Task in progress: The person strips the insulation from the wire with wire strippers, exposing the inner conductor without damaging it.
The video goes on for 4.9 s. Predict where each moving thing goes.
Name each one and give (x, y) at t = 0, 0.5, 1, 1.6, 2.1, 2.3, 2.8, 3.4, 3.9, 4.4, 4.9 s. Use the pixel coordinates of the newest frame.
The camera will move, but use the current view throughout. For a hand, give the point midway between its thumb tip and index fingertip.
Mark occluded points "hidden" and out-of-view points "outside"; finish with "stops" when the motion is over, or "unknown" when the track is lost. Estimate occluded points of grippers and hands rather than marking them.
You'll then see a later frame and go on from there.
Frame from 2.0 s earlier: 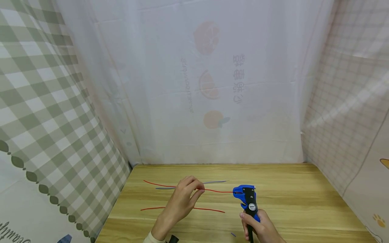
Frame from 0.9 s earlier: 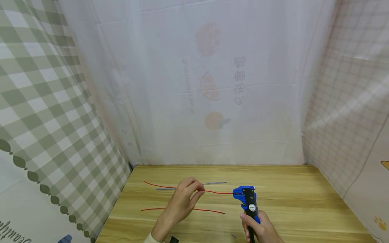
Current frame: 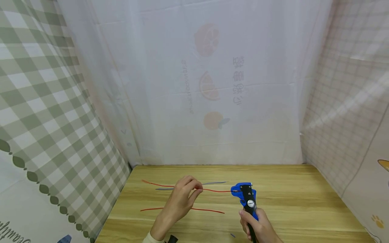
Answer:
blue and black wire stripper: (249, 201) (249, 201) (249, 201) (249, 201) (249, 201) (249, 201) (249, 201) (249, 201) (249, 201) (254, 200) (259, 199)
right hand: (245, 219) (244, 218) (244, 218) (244, 218) (245, 219) (244, 217) (244, 217) (244, 216) (244, 216) (247, 215) (253, 214)

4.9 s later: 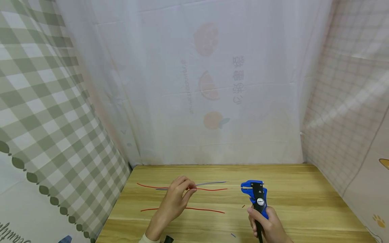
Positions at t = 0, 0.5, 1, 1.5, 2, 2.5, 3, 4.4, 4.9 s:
blue and black wire stripper: (260, 199) (263, 201) (266, 202) stops
red wire: (184, 188) (184, 190) (185, 191) (186, 190) (188, 191) (191, 192) (193, 194) stops
left hand: (200, 192) (201, 194) (201, 194) (202, 194) (203, 194) (206, 195) (208, 195) stops
right hand: (253, 214) (257, 216) (258, 216) stops

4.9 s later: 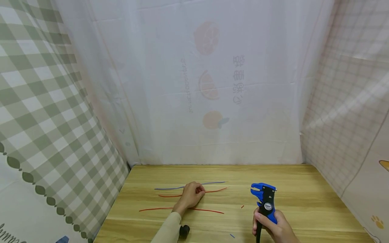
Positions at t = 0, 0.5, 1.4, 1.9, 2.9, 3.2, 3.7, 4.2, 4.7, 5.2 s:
blue and black wire stripper: (267, 204) (268, 204) (268, 202) (268, 202) (267, 202) (267, 203) (268, 202) (266, 202) (264, 203) (259, 203)
red wire: (182, 208) (182, 208) (182, 208) (182, 208) (182, 210) (182, 210) (181, 207) (181, 202) (183, 199) (185, 194)
left hand: (209, 194) (208, 193) (204, 196) (203, 207) (198, 214) (198, 214) (197, 209) (196, 202) (197, 199) (199, 196)

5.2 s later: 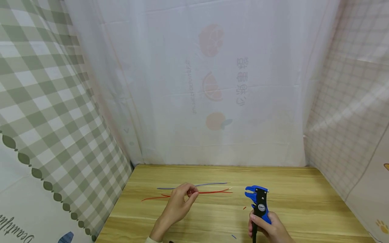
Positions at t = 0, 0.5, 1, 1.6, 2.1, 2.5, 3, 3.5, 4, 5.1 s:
blue and black wire stripper: (261, 205) (257, 206) (254, 206) stops
red wire: (188, 194) (192, 192) (196, 191) stops
left hand: (202, 195) (206, 194) (209, 194) (209, 194) stops
right hand: (255, 218) (251, 220) (248, 219) stops

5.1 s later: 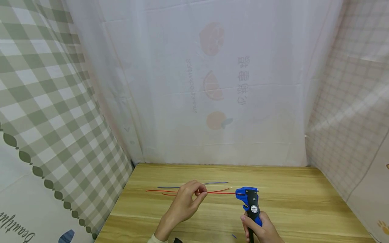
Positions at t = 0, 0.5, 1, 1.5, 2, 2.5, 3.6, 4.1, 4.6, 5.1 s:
blue and black wire stripper: (253, 207) (253, 205) (253, 205) (253, 204) (253, 204) (253, 204) (253, 204) (254, 204) (264, 201) (266, 202)
red wire: (196, 192) (196, 193) (196, 193) (195, 193) (195, 192) (195, 192) (195, 192) (194, 192) (184, 191) (184, 192)
left hand: (211, 196) (210, 196) (210, 196) (210, 196) (210, 197) (209, 196) (209, 196) (208, 195) (199, 193) (200, 193)
right hand: (247, 222) (247, 223) (247, 222) (249, 223) (248, 222) (247, 221) (247, 220) (248, 220) (257, 216) (257, 216)

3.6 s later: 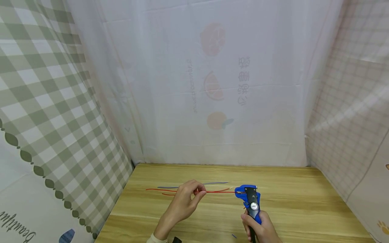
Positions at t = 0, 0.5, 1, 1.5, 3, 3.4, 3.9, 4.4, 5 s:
blue and black wire stripper: (253, 203) (254, 204) (264, 201) (266, 201) (276, 204) (277, 204) (279, 203) stops
red wire: (195, 192) (195, 192) (184, 191) (184, 191) (191, 198) (194, 198) stops
left hand: (209, 196) (208, 195) (199, 192) (200, 193) (207, 198) (210, 198) stops
right hand: (247, 220) (248, 220) (257, 216) (257, 215) (266, 216) (268, 216) (270, 213) stops

